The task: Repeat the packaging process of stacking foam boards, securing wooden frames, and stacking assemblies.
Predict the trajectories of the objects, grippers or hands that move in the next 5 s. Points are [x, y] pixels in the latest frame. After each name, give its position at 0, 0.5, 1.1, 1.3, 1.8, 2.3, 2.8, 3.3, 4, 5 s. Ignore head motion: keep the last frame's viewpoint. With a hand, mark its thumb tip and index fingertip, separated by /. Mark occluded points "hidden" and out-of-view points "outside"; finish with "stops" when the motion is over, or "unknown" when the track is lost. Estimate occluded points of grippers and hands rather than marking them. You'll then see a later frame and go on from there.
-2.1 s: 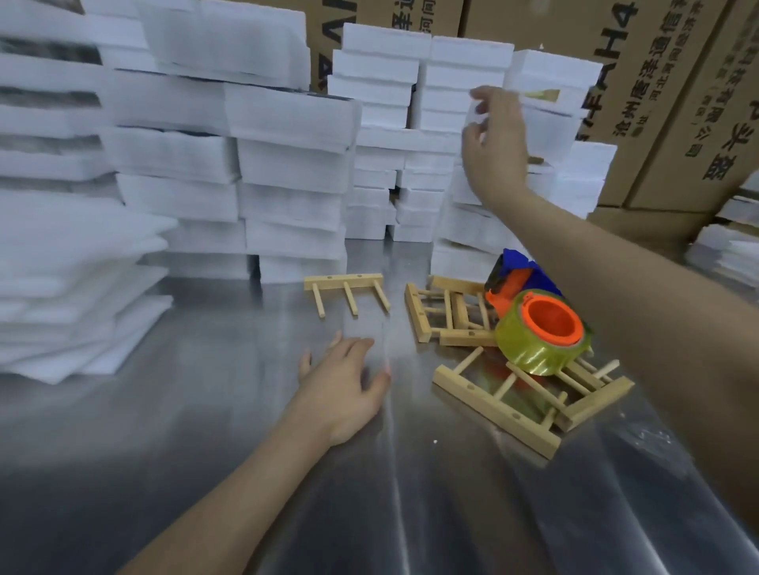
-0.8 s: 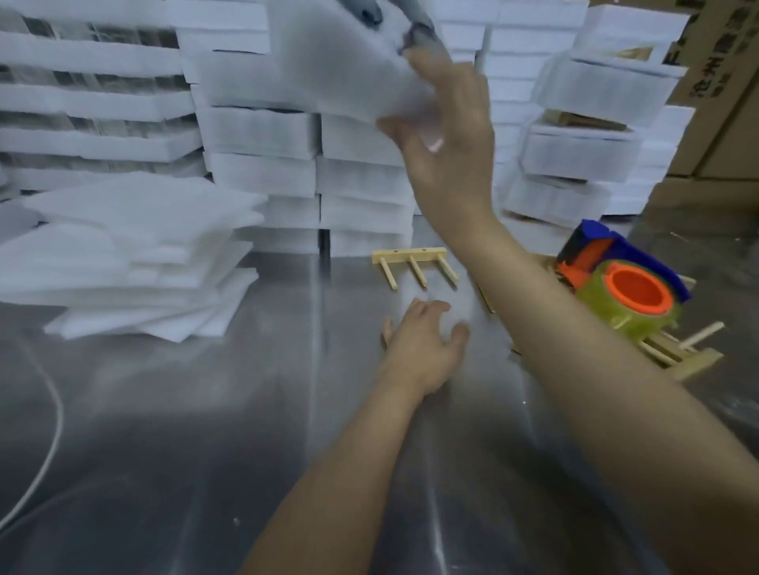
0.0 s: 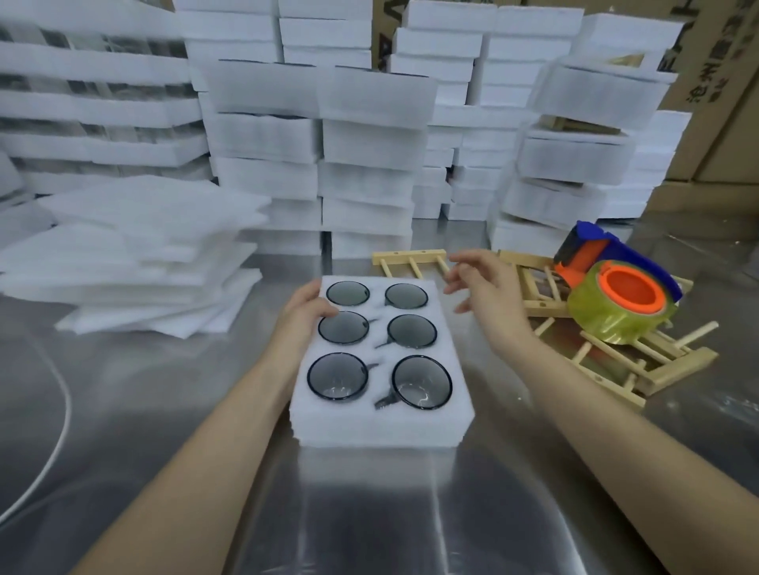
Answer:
white foam tray of six glass cups: [379, 359] [401, 351] [397, 385] stops
thin white foam sheet: [154, 205] [154, 205] [166, 196] [164, 199] [214, 191] [400, 306] [392, 307] [390, 309] [387, 312] [394, 315]
left hand: [333, 307]/[346, 286] [295, 288]/[323, 252] [214, 268]/[181, 247] [241, 279]/[182, 245] [200, 213]/[214, 205] [330, 266]/[340, 274] [347, 306]/[358, 293] [344, 306]/[347, 291] [342, 308]/[345, 284] [368, 320]/[360, 294]
right hand: [467, 264]/[449, 255] [430, 287]/[406, 289] [401, 381]/[386, 329] [398, 383]/[384, 330] [412, 325]/[391, 309] [461, 304]/[448, 281] [438, 308]/[435, 279] [436, 319]/[431, 283] [397, 365]/[386, 312] [427, 317]/[392, 311]

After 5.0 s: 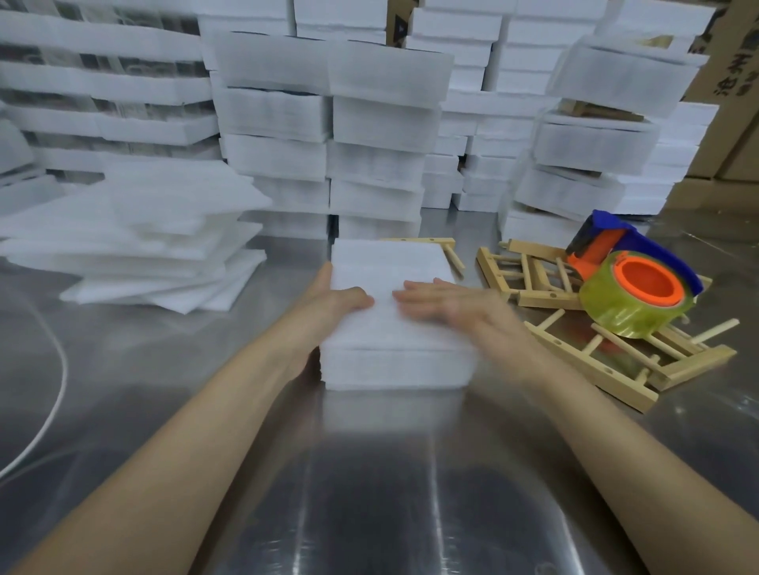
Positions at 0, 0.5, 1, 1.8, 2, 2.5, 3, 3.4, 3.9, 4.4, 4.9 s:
wooden frame with three pegs: [432, 244] [432, 244] [422, 236] [411, 225] [402, 242] [387, 284] [387, 284] [386, 283] [386, 281] stops
left hand: [371, 301]/[363, 274] [367, 304]/[366, 267] [368, 291]/[346, 249] [348, 284]/[340, 251] [349, 283]/[342, 254] [350, 289]/[360, 270] [352, 287]/[367, 268] [355, 284]/[368, 266] [357, 283]/[367, 266] [355, 282]/[367, 266] [348, 269]/[369, 273]
right hand: [432, 297]/[396, 291] [455, 262]/[441, 259] [449, 261]/[447, 266] [450, 241]/[439, 226] [439, 253]/[420, 248] [448, 255]/[452, 249] [443, 272]/[447, 259] [403, 302]/[406, 304] [401, 306]/[410, 312] [403, 300]/[416, 307] [498, 238]/[493, 252]

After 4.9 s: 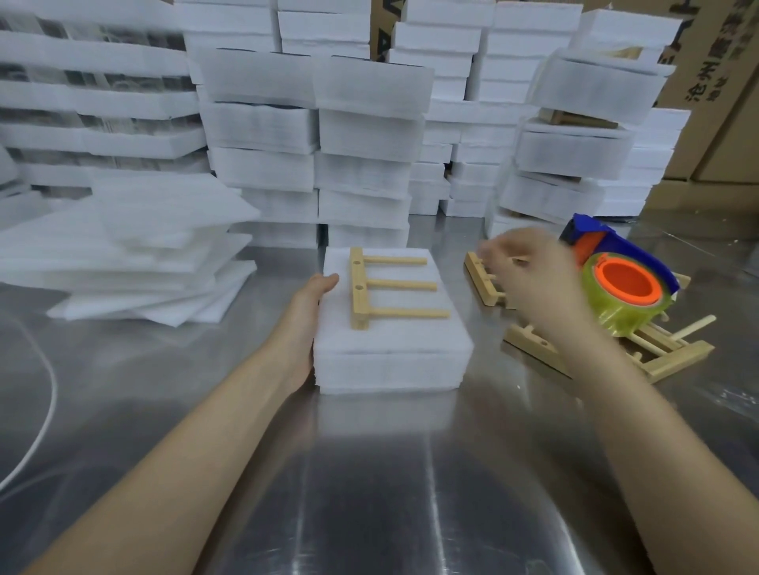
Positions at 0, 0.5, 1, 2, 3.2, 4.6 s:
blue and orange tape dispenser: [620, 274] [614, 274] [597, 204] [505, 241] [513, 242] [472, 249]
left hand: [338, 278]/[358, 281] [322, 275]/[354, 285] [296, 232]/[327, 222] [409, 265]/[432, 254] [409, 268]/[415, 260] [356, 253]/[355, 252]
right hand: [482, 244]/[478, 257] [629, 282]/[656, 312] [634, 222]/[624, 221] [527, 227]/[558, 170] [540, 225]/[570, 182] [498, 242]/[547, 168]

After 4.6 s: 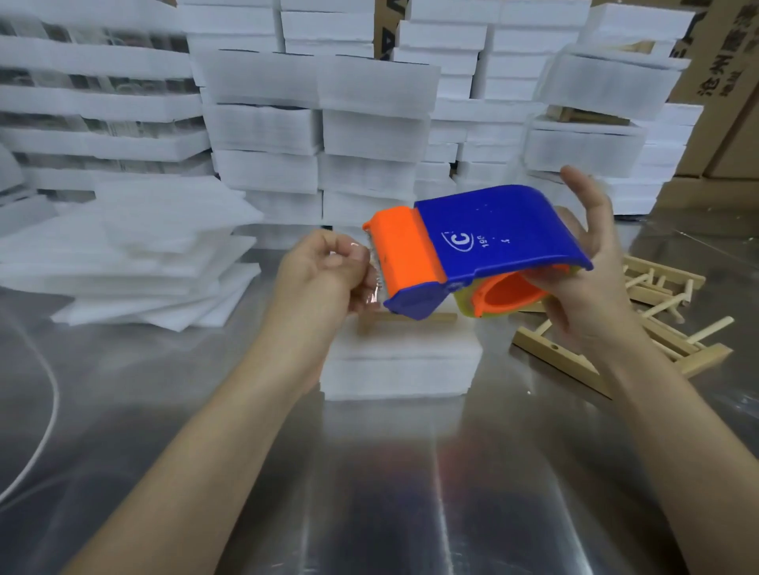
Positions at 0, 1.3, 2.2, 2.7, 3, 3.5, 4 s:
blue and orange tape dispenser: [480, 251] [524, 257] [517, 273] [519, 275] [518, 280] stops
left hand: [360, 256]/[360, 256] [258, 255]/[265, 253] [275, 281]/[279, 287] [274, 290]/[281, 293] [290, 318]/[297, 323] [310, 325]/[316, 331] [320, 268]/[332, 251]
right hand: [508, 244]/[559, 167] [545, 254]/[566, 212] [541, 275]/[556, 232] [543, 274]/[557, 235] [537, 280]/[553, 245] stops

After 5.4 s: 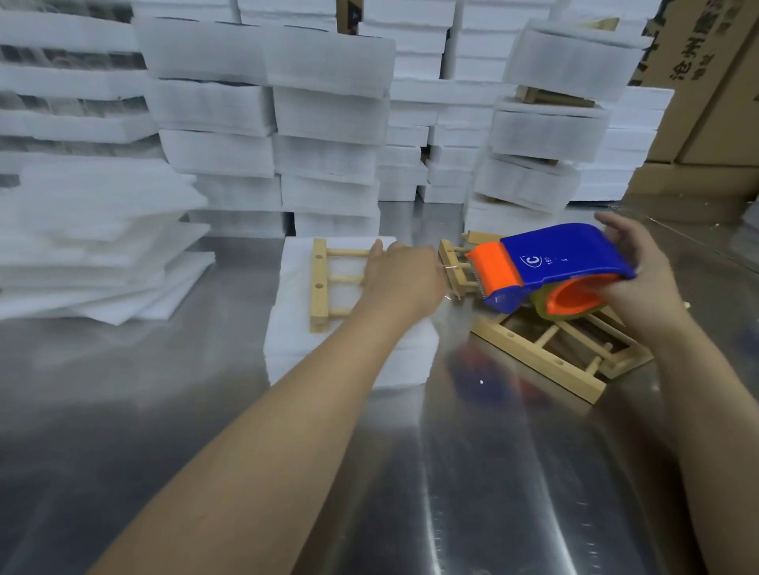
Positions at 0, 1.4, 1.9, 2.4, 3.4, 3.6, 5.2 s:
white foam tray of six glass cups: [350, 356] [350, 356] [350, 356] [350, 356] [361, 370] [379, 363] hidden
thin white foam sheet: [338, 294] [338, 294] [338, 294] [338, 294] [357, 295] [370, 284] hidden
wooden frame with three pegs: [336, 282] [336, 282] [336, 282] [336, 282] [352, 281] [368, 273] hidden
blue and orange tape dispenser: [554, 270] [591, 244] [561, 268] stops
left hand: [427, 261]/[426, 266] [435, 256]/[443, 270] [426, 258]/[452, 265] [431, 264]/[440, 261] [283, 263]/[284, 288] [293, 250]/[301, 263] unknown
right hand: [568, 275]/[594, 217] [605, 252]/[607, 257] [618, 237]/[646, 229] [447, 281]/[464, 265] [422, 276]/[416, 314] [433, 249]/[392, 261] unknown

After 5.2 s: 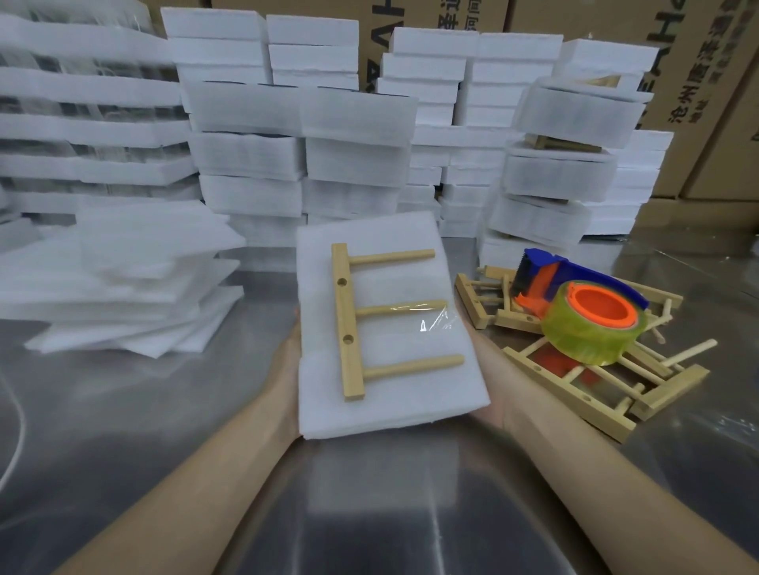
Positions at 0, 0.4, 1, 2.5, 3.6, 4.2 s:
white foam tray of six glass cups: hidden hidden [396, 382] [439, 257] [428, 251] [428, 256]
thin white foam sheet: hidden hidden [388, 305] [442, 228] [435, 225] [428, 231]
wooden frame with three pegs: hidden hidden [381, 291] [447, 220] [432, 218] [424, 225]

